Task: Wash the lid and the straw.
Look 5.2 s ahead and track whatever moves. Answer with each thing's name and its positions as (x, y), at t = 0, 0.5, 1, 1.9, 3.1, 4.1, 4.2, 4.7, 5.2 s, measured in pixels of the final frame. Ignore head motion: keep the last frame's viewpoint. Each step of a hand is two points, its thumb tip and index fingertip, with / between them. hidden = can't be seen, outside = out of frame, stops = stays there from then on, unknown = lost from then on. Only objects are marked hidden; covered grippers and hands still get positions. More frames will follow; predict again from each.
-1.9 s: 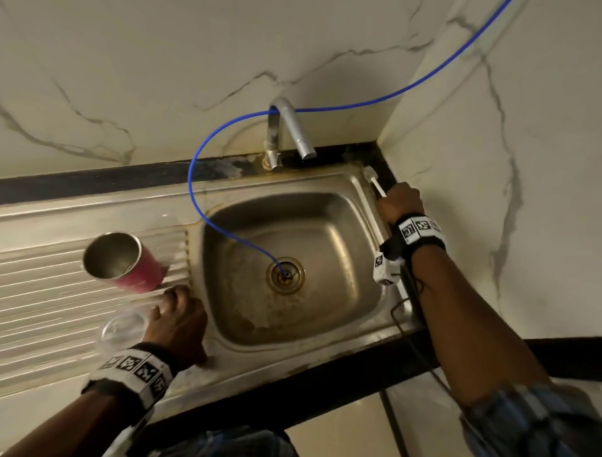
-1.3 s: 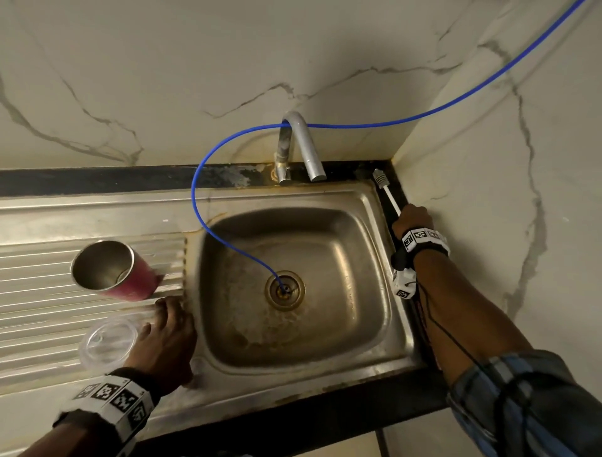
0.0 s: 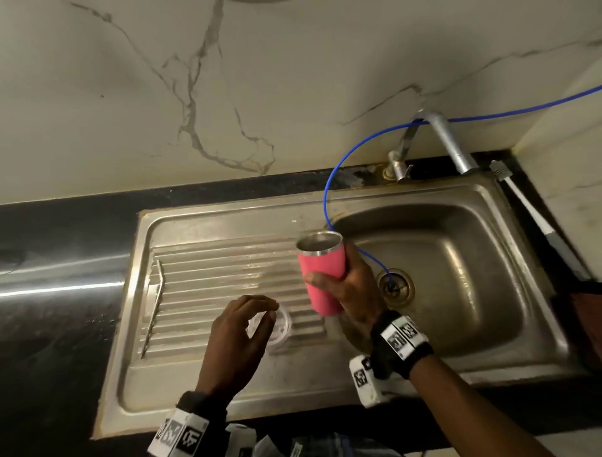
pink steel tumbler: (323, 273) (426, 254) (427, 236) (427, 218) (434, 224) (443, 232) (442, 233) (446, 210) (442, 216)
metal tap handle: (398, 169) (398, 169) (402, 167) (416, 166) stops
left hand: (271, 315)/(281, 308) (387, 186)/(392, 190) (416, 163)/(402, 173) (424, 191)/(429, 201) (427, 199)/(432, 206) (438, 173)/(443, 202) (420, 171)/(443, 205) (455, 196)/(443, 185) (434, 170)/(444, 194)
right hand: (310, 278)/(325, 243) (414, 241)/(428, 232) (413, 223)/(427, 219) (443, 201)/(438, 193) (441, 201)/(454, 182) (465, 189)/(446, 193) (460, 190)/(447, 191) (477, 172)/(452, 184) (464, 176)/(449, 185)

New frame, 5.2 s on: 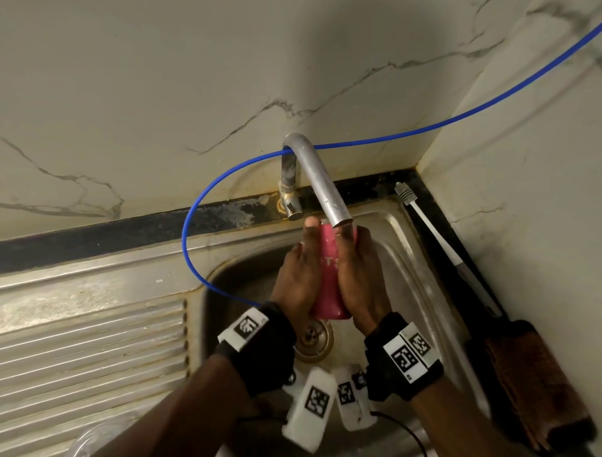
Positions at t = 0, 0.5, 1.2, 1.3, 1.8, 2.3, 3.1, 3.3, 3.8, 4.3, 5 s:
pink steel tumbler: (331, 269) (336, 254) (338, 245) (338, 245) (329, 265) (332, 249) (334, 259) (330, 270) (334, 264) (333, 268) (332, 252)
left hand: (310, 215)/(334, 238) (360, 255)/(321, 215) (323, 229)/(323, 207) (338, 241)/(322, 207) (323, 214)/(313, 210) (340, 224)/(304, 191) (325, 219)/(320, 215) (301, 204)/(335, 233) (346, 227)/(328, 213) (307, 198)/(320, 205) (335, 252)/(314, 215)
right hand: (347, 220)/(337, 228) (366, 217)/(336, 221) (344, 227)/(357, 203) (355, 216)/(346, 213) (342, 233)/(328, 231) (348, 220)/(334, 214) (347, 230)/(339, 222) (347, 244)/(335, 231) (357, 232)/(335, 238) (332, 245)/(331, 237) (347, 231)/(332, 231)

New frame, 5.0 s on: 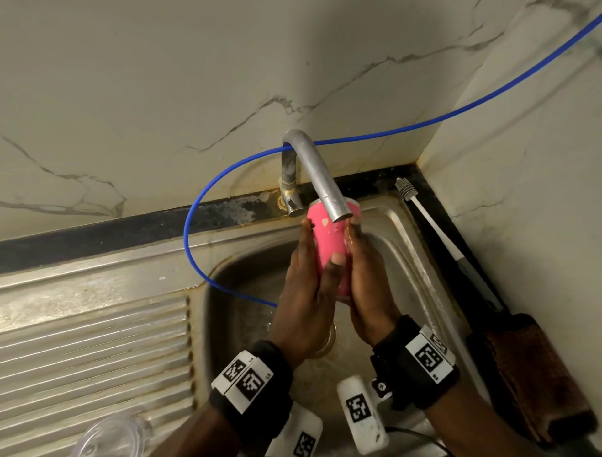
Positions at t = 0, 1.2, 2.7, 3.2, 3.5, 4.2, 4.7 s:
pink steel tumbler: (333, 247) (331, 246) (316, 262) (312, 260) (313, 264) (293, 280) (315, 264)
left hand: (336, 247)/(315, 211) (347, 258)/(306, 211) (315, 224)/(302, 227) (281, 244)/(314, 267) (280, 254)/(318, 276) (284, 237)/(290, 257) (300, 231)/(309, 238)
right hand: (348, 226)/(333, 227) (359, 223)/(325, 230) (320, 259)/(322, 226) (326, 239)/(330, 220) (345, 232)/(330, 226) (339, 287)/(325, 272) (318, 252)/(330, 261)

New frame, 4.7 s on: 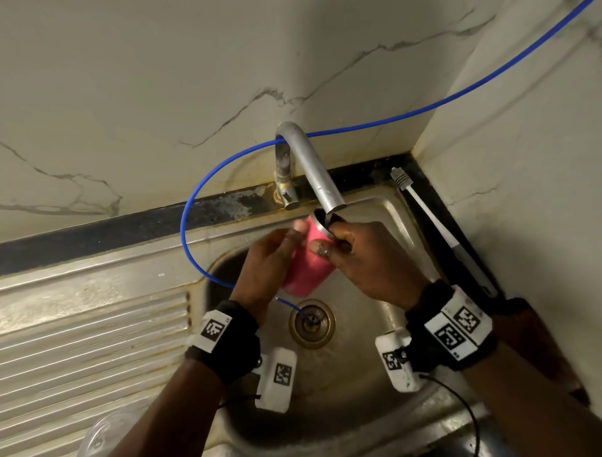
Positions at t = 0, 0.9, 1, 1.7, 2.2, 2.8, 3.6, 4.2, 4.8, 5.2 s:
pink steel tumbler: (311, 255) (308, 247) (304, 251) (297, 248) (307, 256) (308, 255) (308, 269) (305, 263) (300, 269) (325, 259)
left hand: (296, 223)/(305, 230) (268, 219)/(288, 233) (271, 221)/(290, 239) (277, 235)/(296, 250) (281, 241)/(296, 257) (278, 245)/(295, 260) (286, 259)/(306, 276) (272, 254)/(292, 264) (281, 258)/(279, 261) (345, 261)/(311, 227)
right hand: (314, 244)/(326, 252) (307, 285)/(299, 256) (312, 281)/(311, 245) (289, 262)/(309, 241) (302, 285)/(303, 261) (310, 286)/(317, 270) (319, 296)/(326, 274) (303, 288)/(309, 274) (331, 253)/(333, 252) (350, 271)/(341, 266)

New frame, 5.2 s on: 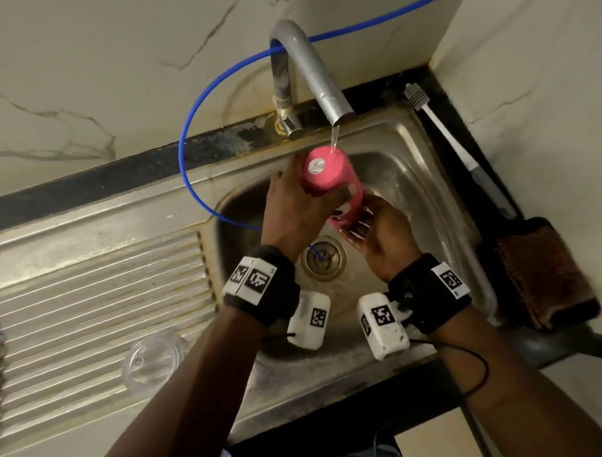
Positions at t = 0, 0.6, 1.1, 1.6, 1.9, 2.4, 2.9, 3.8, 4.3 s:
pink steel tumbler: (332, 184) (324, 227) (309, 245) (299, 299) (304, 293) (154, 280) (137, 285) stops
clear round plastic lid: (154, 364) (154, 364) (154, 364) (154, 364) (154, 364) (154, 364) (147, 369) (289, 264) (331, 176)
left hand: (354, 185)/(316, 154) (353, 242)/(312, 204) (305, 256)/(283, 211) (280, 323)/(269, 279) (255, 329)/(256, 307) (155, 361)/(160, 348) (136, 380)/(123, 362) (267, 275)/(268, 263) (323, 174)/(331, 166)
right hand: (360, 199)/(350, 196) (309, 262)/(332, 210) (291, 273)/(324, 215) (279, 322)/(322, 264) (285, 324)/(324, 268) (141, 318)/(170, 253) (145, 322)/(169, 246) (305, 254)/(307, 253) (341, 216)/(341, 183)

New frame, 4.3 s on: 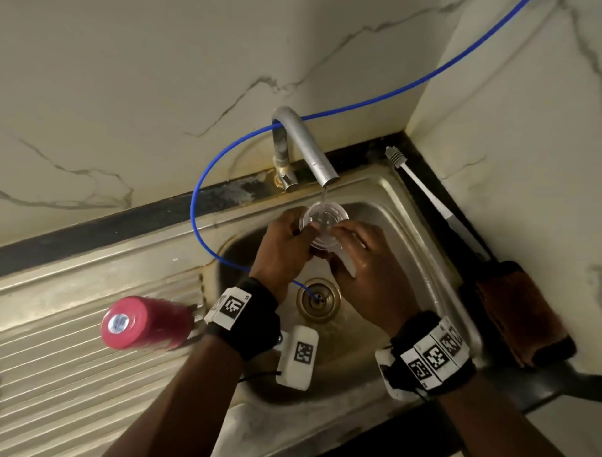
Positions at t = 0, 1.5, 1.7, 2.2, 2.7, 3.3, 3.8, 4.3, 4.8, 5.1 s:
clear round plastic lid: (324, 224) (314, 212) (321, 210) (322, 207) (320, 216) (317, 219) (326, 213) (327, 221) (326, 218) (317, 209)
left hand: (316, 223)/(323, 216) (293, 181)/(325, 197) (300, 183)/(325, 198) (307, 173)/(337, 191) (303, 178)/(343, 212) (305, 180)/(342, 214) (292, 178)/(343, 209) (316, 187)/(335, 201) (314, 187)/(325, 184) (295, 175)/(318, 184)
right hand: (332, 259)/(332, 230) (321, 238)/(317, 227) (311, 248)/(305, 207) (333, 219)/(326, 216) (331, 236)/(323, 228) (328, 236)/(322, 230) (334, 233)/(330, 224) (329, 197)/(331, 207) (330, 194)/(322, 211) (327, 214)/(320, 216)

